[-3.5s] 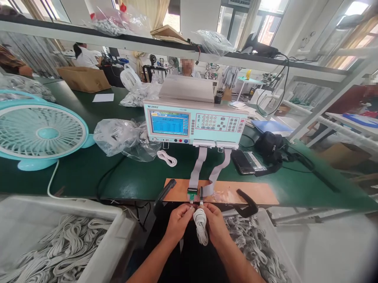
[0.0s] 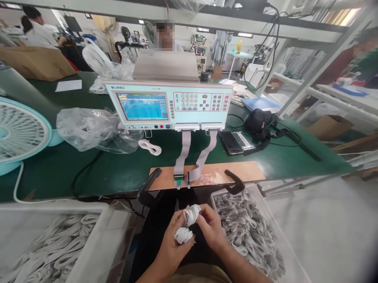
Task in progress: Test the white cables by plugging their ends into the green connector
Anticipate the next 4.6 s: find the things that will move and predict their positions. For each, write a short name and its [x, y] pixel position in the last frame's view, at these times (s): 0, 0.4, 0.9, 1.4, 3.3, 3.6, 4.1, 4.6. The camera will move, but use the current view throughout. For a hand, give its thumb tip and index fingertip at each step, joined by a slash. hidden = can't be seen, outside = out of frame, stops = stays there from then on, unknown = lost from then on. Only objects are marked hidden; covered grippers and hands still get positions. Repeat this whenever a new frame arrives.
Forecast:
coiled white cable: [191, 215] [188, 221] [186, 209] [188, 207] [189, 207] [223, 226] hidden hidden
coiled white cable: [184, 235] [159, 230] [171, 205] [171, 205] [173, 205] [190, 227] [197, 226] [190, 236]
left hand: [192, 235]/[194, 213] [169, 224]/[174, 214] [184, 199]/[181, 202] [183, 198]/[180, 203] [182, 193]/[179, 195] [197, 211]/[195, 209] [198, 214]/[202, 211] [195, 229]/[193, 227]
right hand: [196, 214]/[196, 216] [193, 210]/[192, 214] [186, 198]/[185, 202] [187, 194]/[185, 197] [184, 194]/[185, 200] [218, 211]/[223, 219] [199, 236]/[190, 234] [193, 228]/[192, 229]

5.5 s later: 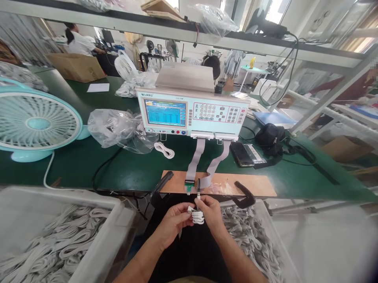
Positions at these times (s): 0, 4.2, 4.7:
right hand: [196, 200]/[196, 205] [196, 198]/[194, 197] [196, 206]/[197, 214]

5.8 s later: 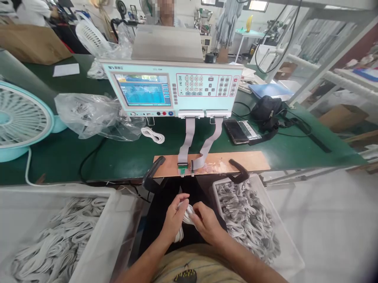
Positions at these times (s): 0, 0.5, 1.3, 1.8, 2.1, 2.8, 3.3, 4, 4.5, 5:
coiled white cable: [189, 215] [184, 215] [194, 219] [192, 196] [190, 197] [188, 192] [189, 192] [187, 191] [187, 189] [233, 202]
coiled white cable: [179, 231] [172, 235] [174, 240] [178, 217] [173, 216] [174, 209] [179, 208] hidden hidden [191, 218]
left hand: [188, 200]/[190, 198] [186, 209]/[184, 205] [191, 211]/[188, 216] [189, 186]/[190, 191] [188, 186]/[188, 192] [184, 180]/[186, 188] [185, 179]/[187, 186] [185, 175]/[184, 187] [184, 175]/[182, 187] [199, 193]/[199, 199]
right hand: [193, 214]/[192, 215] [193, 214]/[190, 214] [195, 203]/[195, 209] [191, 181]/[188, 186] [191, 181]/[188, 184] [190, 177]/[187, 181] [190, 177]/[187, 182] [190, 178]/[187, 180] [188, 179]/[188, 179] [235, 188]/[237, 198]

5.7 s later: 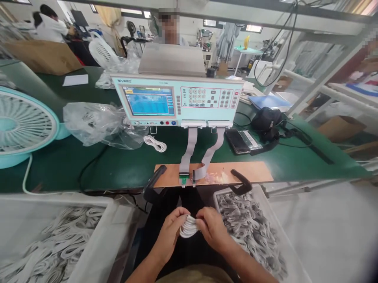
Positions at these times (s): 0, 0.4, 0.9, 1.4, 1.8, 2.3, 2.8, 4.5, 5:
coiled white cable: [189, 226] [184, 229] [181, 222] [194, 218] [192, 209] [189, 206] [187, 203] hidden hidden
left hand: [187, 214]/[189, 215] [187, 223]/[186, 218] [182, 219]/[178, 213] [194, 203]/[190, 209] [192, 196]/[191, 203] [186, 194]/[187, 202] [186, 191]/[187, 197] outside outside
right hand: [197, 218]/[196, 220] [193, 218]/[191, 220] [190, 219]/[186, 218] [194, 198]/[193, 200] [194, 192]/[193, 196] [193, 188]/[193, 197] [193, 189]/[191, 194] unknown

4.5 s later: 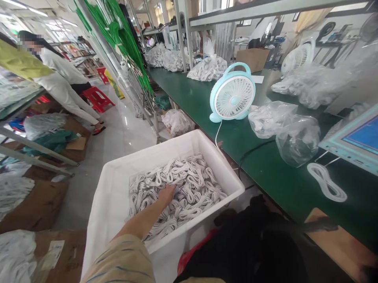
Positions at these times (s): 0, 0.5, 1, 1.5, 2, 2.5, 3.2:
coiled white cable: hidden [163, 184] [215, 212] outside outside outside outside
coiled white cable: hidden hidden [197, 218] outside outside outside outside
left hand: [173, 193]/[174, 187] [168, 183]/[166, 183] [221, 182]/[220, 184] outside outside outside outside

